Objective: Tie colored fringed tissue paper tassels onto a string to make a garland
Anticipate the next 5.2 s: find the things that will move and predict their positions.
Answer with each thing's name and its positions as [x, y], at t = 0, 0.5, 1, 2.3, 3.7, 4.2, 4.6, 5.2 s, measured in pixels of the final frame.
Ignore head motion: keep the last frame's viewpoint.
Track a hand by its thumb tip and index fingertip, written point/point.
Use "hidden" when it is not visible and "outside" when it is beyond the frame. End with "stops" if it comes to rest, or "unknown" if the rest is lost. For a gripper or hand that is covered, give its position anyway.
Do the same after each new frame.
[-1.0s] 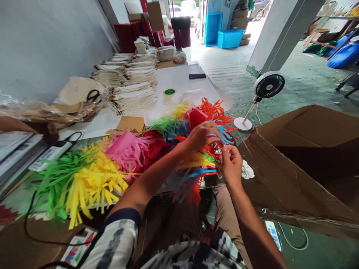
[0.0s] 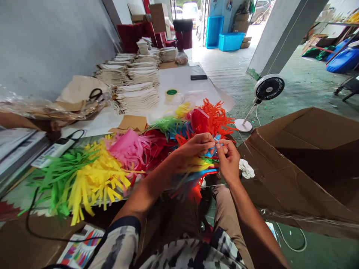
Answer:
red tissue tassel: [199, 120] [199, 120] [199, 120] [199, 120] [199, 120] [198, 117] [198, 121] [209, 141]
left hand: [218, 145]/[214, 145] [216, 147]/[211, 145] [214, 147]/[211, 145] [206, 138]/[206, 142] [212, 142]/[212, 143] [198, 129]/[197, 133] [202, 116]/[204, 116] [220, 138]/[217, 143]
right hand: [218, 145]/[216, 144] [216, 145]/[214, 144] [216, 145]/[214, 145] [212, 148]/[212, 151] [217, 145]/[215, 149] [221, 142]/[219, 148] [221, 143]/[219, 148] [228, 138]/[226, 141]

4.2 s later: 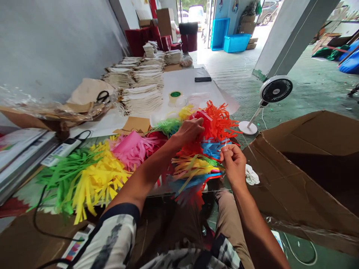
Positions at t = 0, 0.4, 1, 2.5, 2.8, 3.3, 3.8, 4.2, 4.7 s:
white string with multicolored tassels: [201, 166] [200, 166] [205, 167] [203, 167] [203, 167] [203, 168] [204, 167] [206, 172] [198, 171]
red tissue tassel: [201, 120] [201, 124] [212, 145] [213, 147] [214, 148] [216, 148] [214, 149] [207, 152] [195, 153]
left hand: [200, 131]/[200, 136] [205, 118]/[207, 119] [223, 142]/[220, 147] [217, 139]/[212, 137] [220, 142]/[214, 143] [220, 138]/[218, 140] [219, 149]/[219, 147] [219, 163]/[214, 160] [194, 117]/[190, 119]
right hand: [224, 147]/[222, 152] [224, 147]/[222, 152] [231, 143]/[229, 145] [221, 143]/[219, 147] [219, 145]/[218, 149] [220, 147]/[220, 149] [230, 143]/[227, 146] [237, 144]/[236, 147] [220, 147]/[220, 151]

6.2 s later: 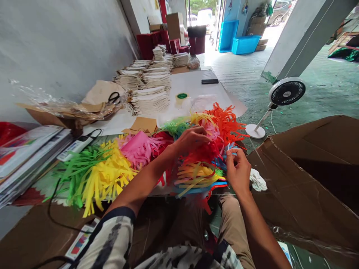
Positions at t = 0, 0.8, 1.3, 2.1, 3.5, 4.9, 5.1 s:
pink tissue tassel: [211, 136] [222, 151] [222, 151] [221, 151] [216, 151] stops
left hand: [209, 141]/[211, 142] [227, 150]/[226, 150] [224, 150]/[224, 150] [224, 150]/[222, 150] [222, 145]/[216, 147] [218, 150]/[213, 146] [218, 149]/[212, 147]
right hand: [228, 152]/[227, 155] [228, 148]/[227, 148] [229, 148]/[229, 151] [228, 149]/[228, 152] [222, 149]/[222, 155] [223, 151]/[223, 158] [220, 150]/[221, 157]

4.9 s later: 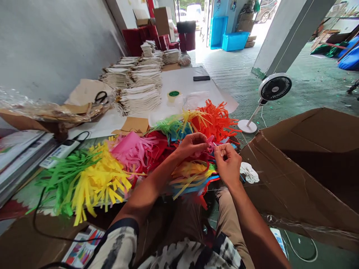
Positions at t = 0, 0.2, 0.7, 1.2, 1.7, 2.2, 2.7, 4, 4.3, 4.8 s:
pink tissue tassel: [209, 146] [208, 147] [208, 147] [207, 148] [208, 147] [208, 148] [207, 148] [206, 152] [201, 149] [201, 149]
left hand: [211, 146]/[206, 143] [211, 145]/[206, 144] [211, 148]/[207, 145] [208, 146]/[204, 144] [205, 145]/[203, 143] [204, 142]/[204, 141] [204, 144]/[206, 142] [211, 142]/[212, 145] [199, 132]/[198, 133] [185, 123]/[188, 121]
right hand: [216, 147]/[217, 154] [213, 146]/[215, 154] [212, 147]/[213, 154] [209, 148]/[211, 153] [209, 147]/[210, 153] [209, 148]/[210, 154] [209, 148]/[210, 153] [212, 146]/[212, 148] [218, 143]/[216, 148] [215, 145]/[214, 150]

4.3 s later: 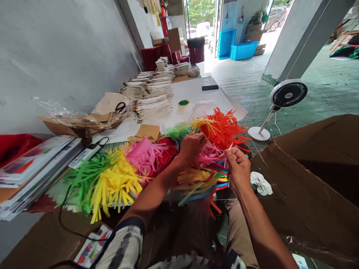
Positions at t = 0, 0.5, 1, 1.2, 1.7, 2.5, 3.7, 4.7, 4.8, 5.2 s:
pale yellow tissue tassel: [201, 123] [199, 123] [220, 125] [223, 144] [221, 146] [216, 149] [218, 150] [204, 151] stops
left hand: [207, 139]/[207, 140] [194, 130]/[197, 129] [209, 140]/[217, 125] [216, 142]/[217, 144] [219, 155]/[215, 157] [216, 152]/[216, 151] [217, 150]/[215, 147] [178, 138]/[183, 140] [173, 140]/[179, 143] [170, 130]/[171, 128]
right hand: [226, 150]/[225, 155] [223, 152]/[222, 157] [224, 153]/[223, 158] [223, 152]/[223, 155] [220, 152]/[218, 152] [219, 150]/[218, 155] [216, 152]/[216, 159] stops

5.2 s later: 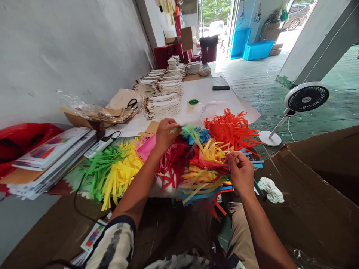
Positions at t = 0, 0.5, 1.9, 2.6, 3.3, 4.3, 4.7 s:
light green tissue tassel: [192, 134] [212, 142] [205, 148] [205, 147] [205, 147] [208, 148] [209, 149]
left hand: [180, 128]/[181, 126] [214, 145]/[218, 142] [225, 152]/[224, 153] [224, 153]/[223, 154] [225, 154]/[223, 153] [219, 143]/[216, 146] [221, 147]/[216, 151]
right hand: [227, 154]/[226, 159] [230, 151]/[229, 156] [228, 150]/[227, 151] [226, 151]/[226, 152] [228, 151]/[227, 154] [219, 152]/[219, 157] [216, 153]/[219, 160]

